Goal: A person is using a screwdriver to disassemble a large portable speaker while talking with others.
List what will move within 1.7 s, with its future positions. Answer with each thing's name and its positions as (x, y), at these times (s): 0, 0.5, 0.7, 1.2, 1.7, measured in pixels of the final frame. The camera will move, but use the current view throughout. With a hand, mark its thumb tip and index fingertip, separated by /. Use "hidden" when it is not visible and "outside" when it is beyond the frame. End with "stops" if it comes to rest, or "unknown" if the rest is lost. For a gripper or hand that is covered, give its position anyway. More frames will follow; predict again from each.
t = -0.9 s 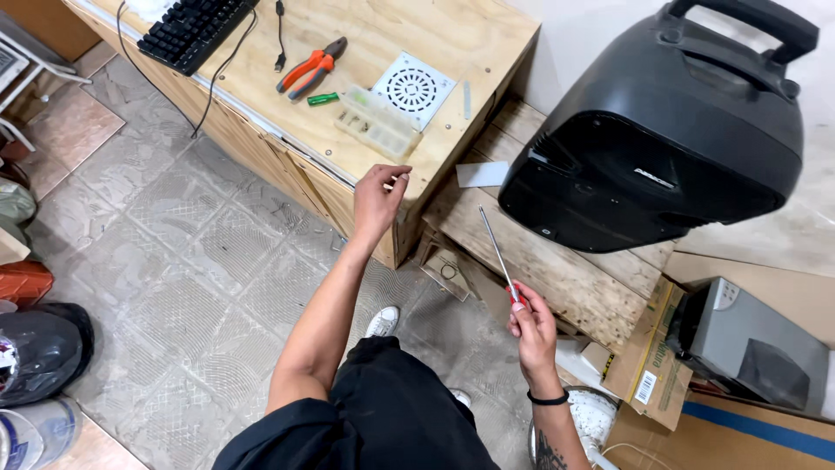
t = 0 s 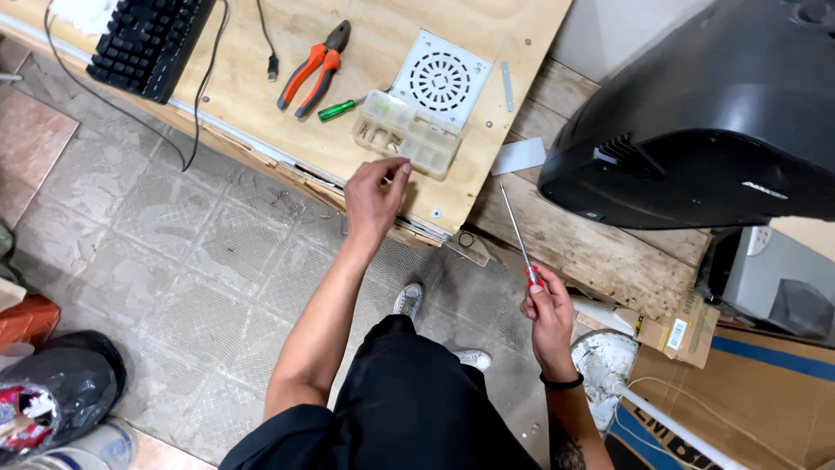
red-handled screwdriver: (523, 251) (588, 290) (623, 320) (679, 317) (674, 276)
left hand: (408, 167)/(408, 161) (609, 259)/(615, 233) (650, 286)/(658, 257) (706, 283)/(709, 256) (697, 237)/(697, 220)
right hand: (535, 288)/(532, 264) (575, 331)/(574, 303) (609, 352)/(600, 327) (679, 351)/(666, 328) (677, 301)/(655, 288)

